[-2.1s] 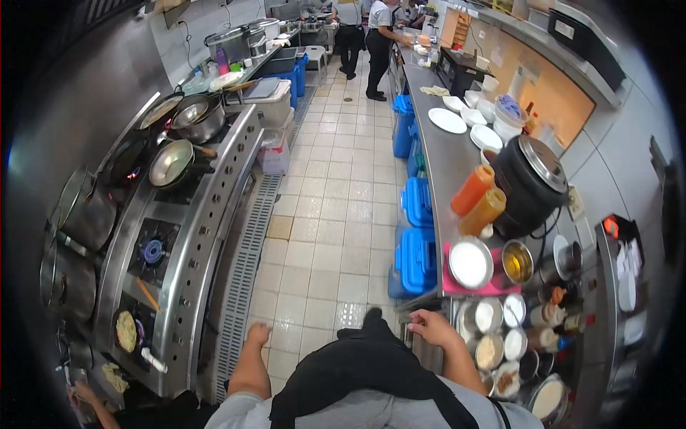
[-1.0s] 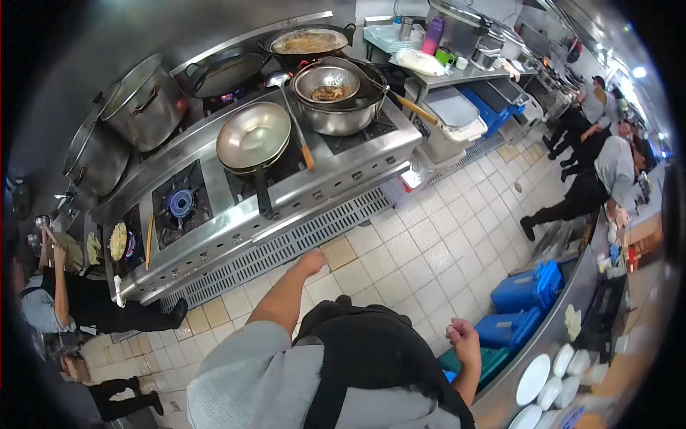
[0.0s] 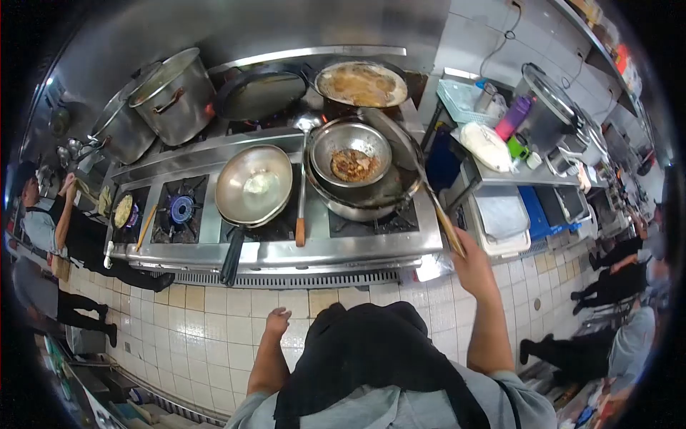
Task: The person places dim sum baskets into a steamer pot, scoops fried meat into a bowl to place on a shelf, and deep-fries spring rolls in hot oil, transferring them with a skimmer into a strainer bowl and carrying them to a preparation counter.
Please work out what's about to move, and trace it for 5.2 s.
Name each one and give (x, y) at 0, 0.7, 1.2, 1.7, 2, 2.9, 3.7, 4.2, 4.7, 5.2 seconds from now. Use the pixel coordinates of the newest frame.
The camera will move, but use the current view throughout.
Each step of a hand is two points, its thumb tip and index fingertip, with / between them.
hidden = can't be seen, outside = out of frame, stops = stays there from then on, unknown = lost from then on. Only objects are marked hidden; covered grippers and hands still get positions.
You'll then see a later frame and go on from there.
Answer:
mesh skimmer with wooden handle: (415, 167) (395, 98) (412, 88) (390, 75) (377, 72) (424, 131) (427, 139) (428, 83) (399, 92) (416, 88)
left hand: (291, 321)/(291, 315) (328, 346)/(324, 345) (333, 355)/(330, 352) (331, 343)/(326, 343) (325, 359)/(321, 361) (309, 329)/(305, 326) (309, 325)/(309, 329) (308, 323)/(304, 323) (322, 355)/(319, 355) (318, 332)/(313, 332)
right hand: (457, 254)/(459, 230) (437, 135)/(423, 134) (452, 104)/(439, 104) (417, 78)/(415, 82) (390, 85)/(390, 88) (481, 219)/(479, 193) (481, 229)/(481, 204) (448, 146)/(452, 128) (422, 118)/(422, 118) (451, 123)/(445, 117)

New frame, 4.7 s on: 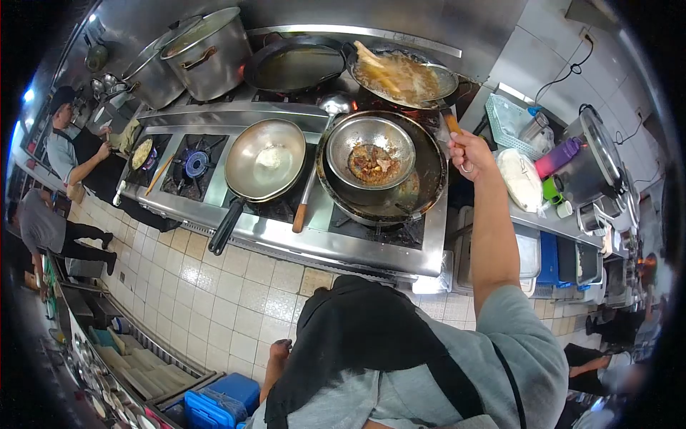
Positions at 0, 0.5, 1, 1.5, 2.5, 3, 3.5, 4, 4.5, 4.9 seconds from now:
mesh skimmer with wooden handle: (438, 99) (457, 100) (452, 88) (443, 102) (441, 85) (441, 79) (458, 140) (436, 172) hidden hidden
batch of golden spring rolls: (386, 73) (395, 76) (391, 78) (394, 84) (402, 84) (395, 85) (395, 85) (395, 85) hidden hidden
left hand: (290, 340)/(288, 338) (294, 317)/(291, 315) (378, 281)/(373, 277) (393, 276)/(392, 272) (338, 305)/(331, 301) (307, 342)/(303, 342) (299, 313)/(295, 313) (314, 325)/(309, 325) (279, 387)/(281, 390) (313, 417)/(320, 420)
right hand: (454, 135)/(455, 135) (483, 152)/(480, 142) (466, 148)/(472, 131) (471, 157)/(467, 144) (449, 128)/(449, 125) (458, 130)/(455, 120) (508, 247)/(511, 215) (482, 248)/(477, 223) (270, 297)/(260, 287) (287, 306)/(286, 304)

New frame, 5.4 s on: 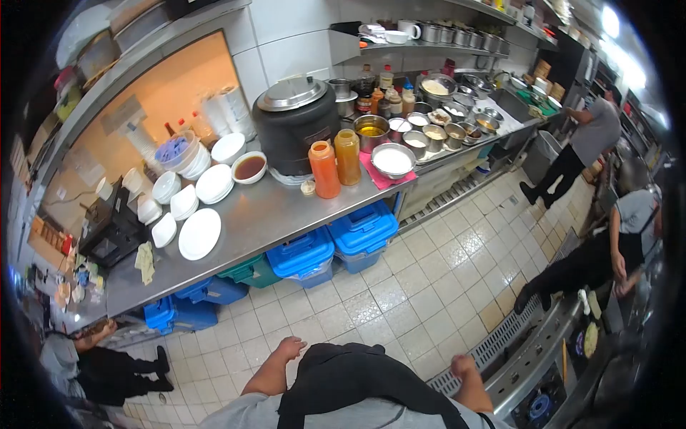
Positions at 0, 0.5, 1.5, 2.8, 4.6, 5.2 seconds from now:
left hand: (305, 344)/(302, 341) (280, 376)/(282, 369) (215, 424)/(220, 426) (156, 423)/(158, 422) (148, 420)/(148, 416) (133, 410)/(136, 411)
right hand: (455, 367)/(455, 365) (421, 351)/(420, 349) (194, 318)/(191, 313) (155, 348)/(158, 347) (198, 420)/(199, 417) (179, 421)/(185, 421)

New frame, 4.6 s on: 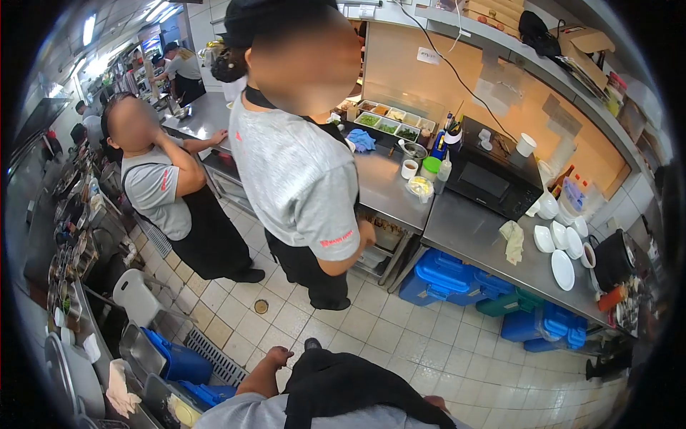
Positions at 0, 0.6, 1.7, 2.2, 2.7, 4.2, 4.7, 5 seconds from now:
left hand: (291, 359)/(291, 352) (270, 331)/(268, 330) (267, 319)/(264, 318) (248, 328)/(260, 326) (256, 325)/(258, 324) (280, 243)/(277, 243) (270, 259)/(282, 260) (276, 253)/(273, 255)
right hand: (419, 407)/(422, 403) (392, 401)/(395, 402) (354, 407)/(359, 408) (355, 412)/(360, 410) (354, 405)/(358, 407) (361, 338)/(367, 342) (357, 340)/(361, 345) (347, 317)/(347, 324)

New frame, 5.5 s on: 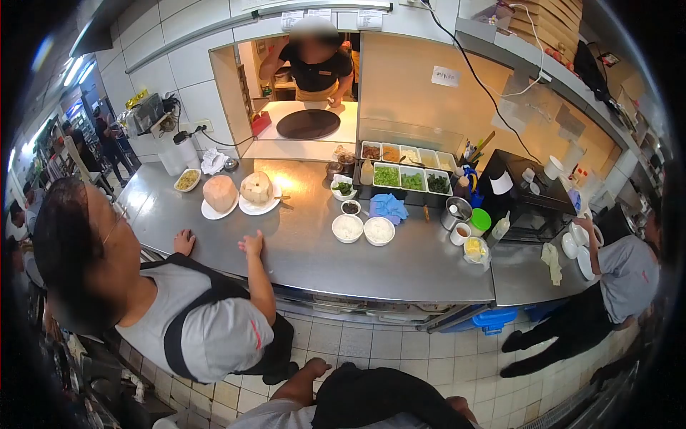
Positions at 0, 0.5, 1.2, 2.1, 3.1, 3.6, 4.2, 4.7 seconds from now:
left hand: (331, 370)/(324, 370) (331, 369)/(324, 368) (324, 369)/(330, 368) (387, 362)/(385, 359) (553, 365)/(551, 363) (539, 379)/(537, 377) (582, 379)/(579, 378) (561, 388)/(558, 387)
right hand: (443, 403)/(443, 406) (442, 405)/(443, 406) (442, 403)/(440, 407) outside outside unknown

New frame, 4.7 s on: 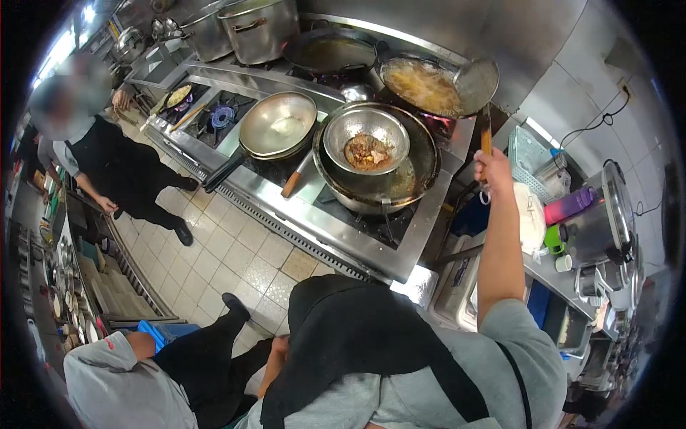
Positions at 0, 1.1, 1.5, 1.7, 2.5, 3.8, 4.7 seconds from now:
mesh skimmer with wooden handle: (485, 105) (444, 108) (442, 108) (449, 106) (474, 91) (469, 89) (439, 110)
batch of golden spring rolls: (421, 88) (411, 78) (403, 74) (404, 77) (407, 72) stops
left hand: (291, 336)/(289, 334) (258, 318)/(256, 317) (254, 310)/(253, 308) (255, 310)/(253, 308) (257, 309)/(256, 308) stops
right hand: (479, 154)/(480, 151) (441, 136)/(440, 137) (441, 139)/(437, 140) (446, 140)/(445, 143) (455, 143)/(457, 134) (458, 131)/(459, 129) (451, 131)/(445, 133)

